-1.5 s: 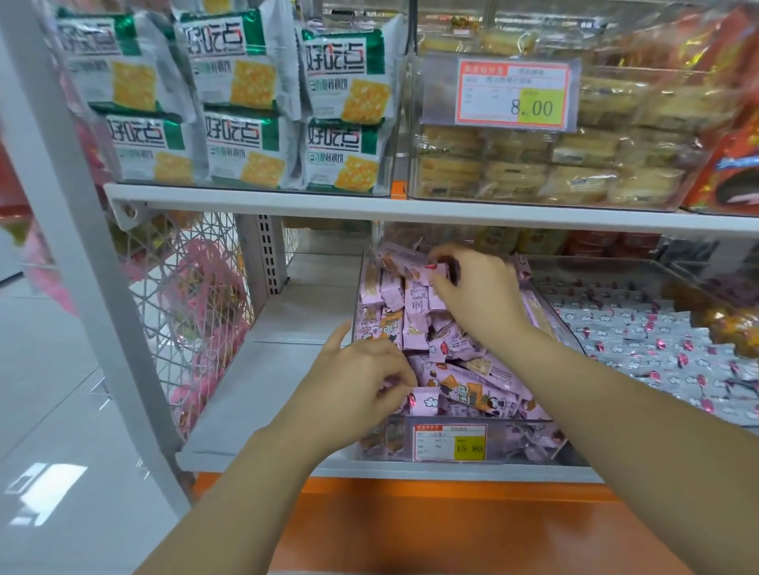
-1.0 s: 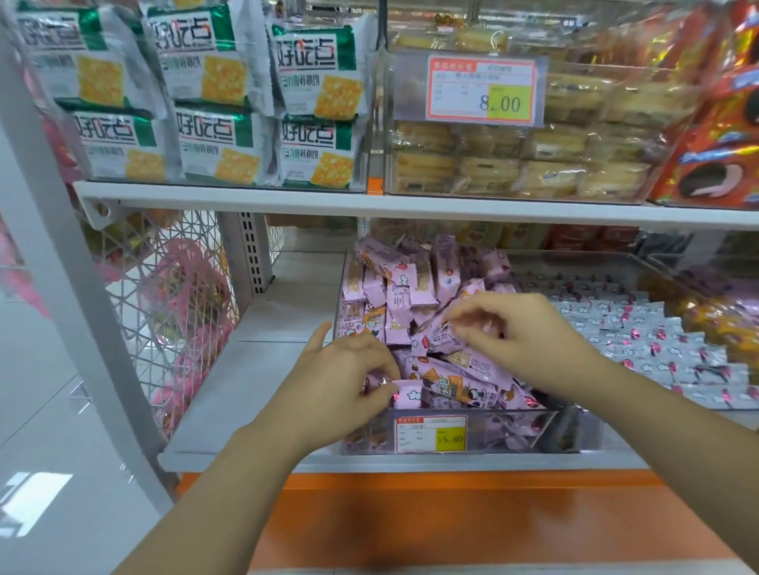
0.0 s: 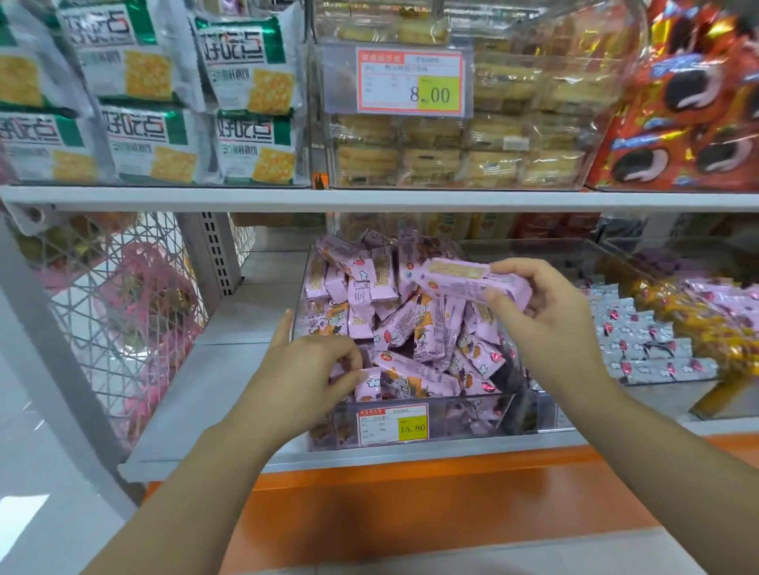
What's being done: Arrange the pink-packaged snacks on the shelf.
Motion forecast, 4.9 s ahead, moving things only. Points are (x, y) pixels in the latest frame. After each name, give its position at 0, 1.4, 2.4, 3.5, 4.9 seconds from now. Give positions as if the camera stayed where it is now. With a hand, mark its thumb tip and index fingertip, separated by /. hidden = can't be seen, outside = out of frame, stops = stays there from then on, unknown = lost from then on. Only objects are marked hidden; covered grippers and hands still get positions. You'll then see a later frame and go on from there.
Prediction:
pink snack packet: (472, 282) (316, 308) stops
pink snack packet: hidden hidden (426, 378) (544, 320) (523, 315)
left hand: (369, 366)/(356, 370) (353, 370)/(350, 373) (426, 377)/(433, 346) (447, 338)/(442, 307) (372, 279)/(364, 261)
right hand: (485, 288)/(487, 274) (443, 277)/(445, 243) (491, 356)/(477, 349) (542, 332)/(554, 302) (526, 329)/(533, 298)

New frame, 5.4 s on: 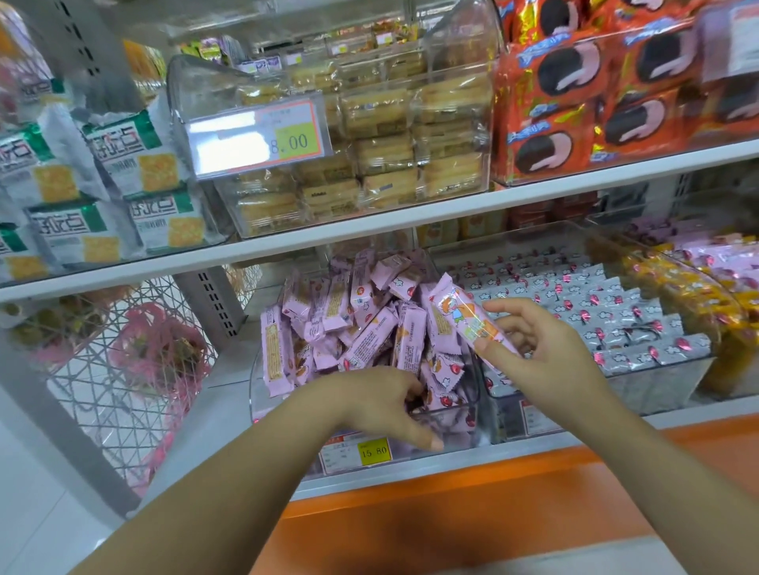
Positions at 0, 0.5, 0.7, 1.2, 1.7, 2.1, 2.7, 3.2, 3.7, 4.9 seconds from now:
pink snack packet: (472, 320) (466, 323) (465, 322) (479, 324) (481, 338) (462, 344) (380, 371) (375, 402) (383, 404) (383, 404)
pink snack packet: hidden (413, 405) (399, 384) (392, 337) (436, 331) (425, 335) (352, 385) (354, 413) hidden hidden
left hand: (443, 440)/(426, 386) (427, 431)/(423, 389) (418, 397)/(428, 372) (350, 324)/(348, 340) (403, 328)/(417, 344) (418, 354)/(422, 323) (372, 378)/(362, 348) (359, 400)/(362, 392) (394, 391)/(405, 371) (412, 340)/(402, 351)
right hand: (475, 336)/(480, 303) (468, 341)/(472, 307) (468, 338)/(473, 305) (456, 355)/(466, 306) (459, 343)/(478, 319) (442, 352)/(455, 304) (368, 360)/(367, 340) (368, 405)/(379, 405) (439, 353)/(411, 341) (466, 357)/(448, 351)

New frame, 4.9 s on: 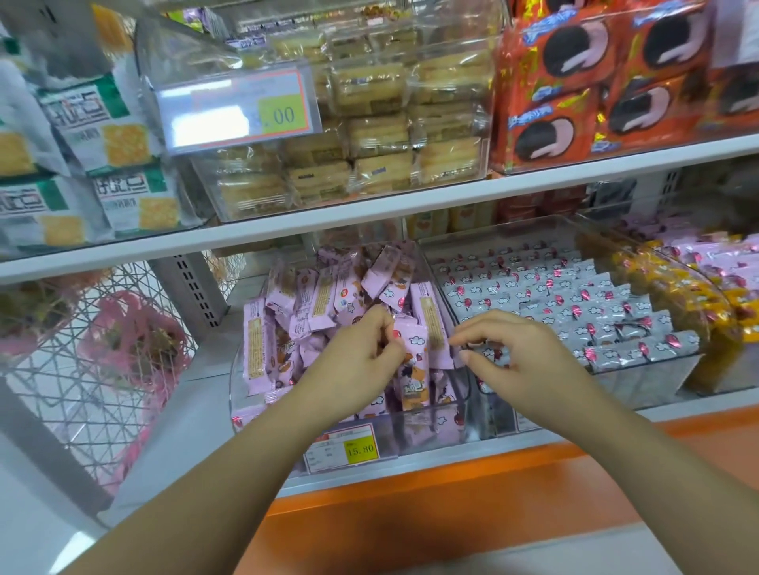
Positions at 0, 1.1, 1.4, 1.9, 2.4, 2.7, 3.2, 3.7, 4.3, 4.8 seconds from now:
pink snack packet: (410, 362) (198, 392) (216, 397) (236, 370) (343, 357) (380, 352) (258, 318) (165, 352) (206, 365) (389, 362)
pink snack packet: hidden hidden hidden (424, 385) (457, 356) (465, 363) (427, 293) (319, 284) (326, 287) (326, 287)
pink snack packet: hidden hidden hidden hidden hidden hidden hidden hidden (398, 363) (499, 319)
left hand: (403, 334)/(393, 345) (239, 339)/(231, 353) (254, 344)/(247, 357) (259, 335)/(253, 348) (352, 318)/(352, 287) (371, 310)/(378, 283) (243, 299)/(233, 278) (190, 330)/(180, 317) (235, 334)/(227, 317) (388, 330)/(396, 303)
right hand: (459, 352)/(441, 346) (412, 503)/(421, 441) (405, 482)/(435, 435) (397, 424)/(399, 401) (451, 327)/(448, 333) (458, 342)/(458, 347) (435, 299)/(438, 294) (329, 284)/(313, 264) (391, 368)/(381, 337) (514, 299)/(517, 256)

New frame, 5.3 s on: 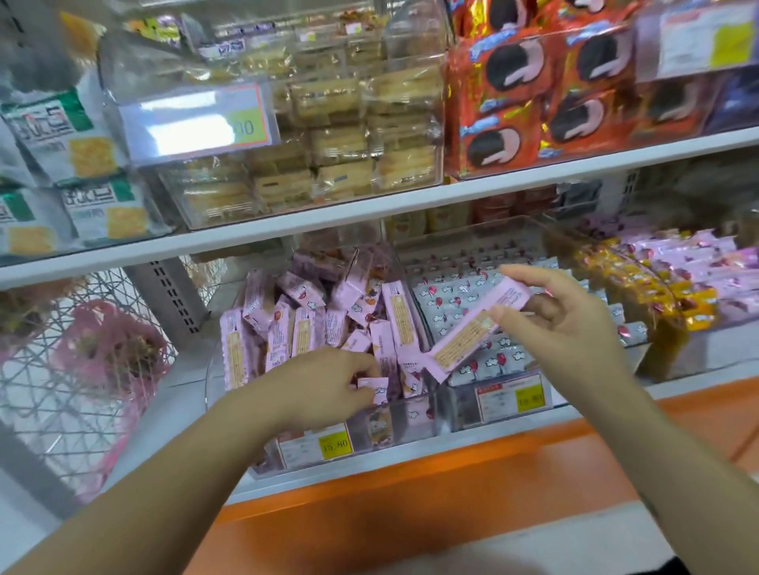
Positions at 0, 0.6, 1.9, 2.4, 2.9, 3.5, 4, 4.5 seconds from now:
pink snack packet: (474, 330) (490, 328) (490, 331) (487, 334) (484, 337) (484, 339) (470, 328) (476, 297)
left hand: (374, 385)/(377, 385) (411, 377)/(407, 388) (419, 428)/(427, 399) (420, 425)/(433, 393) (411, 365)/(415, 323) (409, 338)/(400, 306) (409, 362)/(392, 323) (404, 337)/(383, 300)

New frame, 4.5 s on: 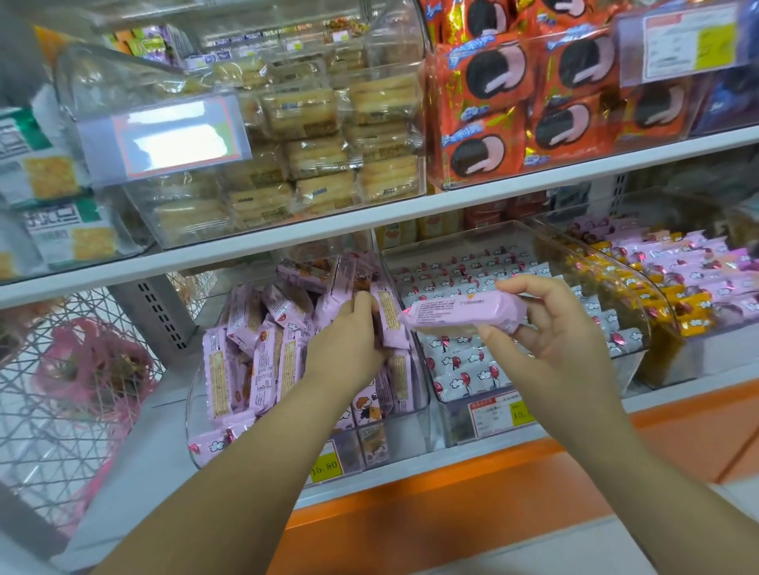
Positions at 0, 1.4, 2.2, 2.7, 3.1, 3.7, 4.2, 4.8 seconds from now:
pink snack packet: (465, 312) (386, 386) (386, 411) (384, 415) (381, 417) (384, 425) stops
pink snack packet: (389, 315) (389, 315) (382, 325) (412, 322) (397, 382) (402, 391) (403, 395) (410, 417)
left hand: (395, 350)/(372, 312) (389, 389)/(399, 359) (388, 409)/(390, 376) (385, 407)/(389, 379) (379, 406)/(381, 369) (409, 390)/(395, 376) (410, 397)/(406, 351) (422, 396)/(414, 399)
right hand: (471, 328)/(493, 294) (431, 368)/(416, 357) (388, 329)/(370, 313) (420, 301)/(421, 280) (395, 380)/(381, 343) (418, 378)/(401, 337) (430, 383)/(409, 350) (428, 380)/(406, 347)

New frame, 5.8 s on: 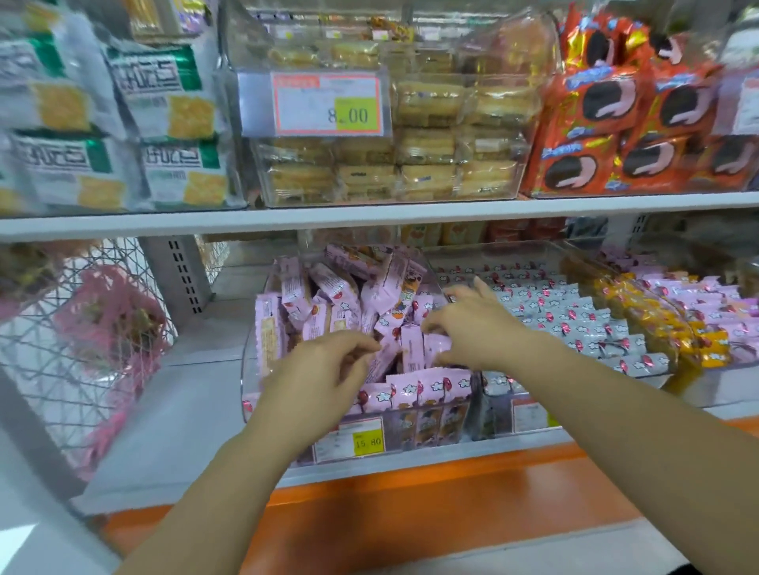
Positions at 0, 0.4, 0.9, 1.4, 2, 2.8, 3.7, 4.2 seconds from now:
pink snack packet: (435, 344) (458, 320) (401, 302) (466, 288) (457, 353) stops
pink snack packet: hidden hidden hidden hidden hidden (430, 301) (477, 315) (472, 296)
left hand: (367, 353)/(383, 343) (374, 352)/(389, 345) (387, 289)/(362, 259) (427, 309)/(425, 295) (452, 343)/(441, 352) (438, 330)/(433, 320) (455, 345)/(466, 347) (459, 300)/(456, 287)
right hand: (426, 356)/(419, 326) (474, 310)/(465, 292) (471, 353)/(467, 351) (477, 288)/(496, 264) (456, 334)/(449, 326) (475, 336)/(465, 327) (503, 282)/(476, 292) (487, 301)/(505, 296)

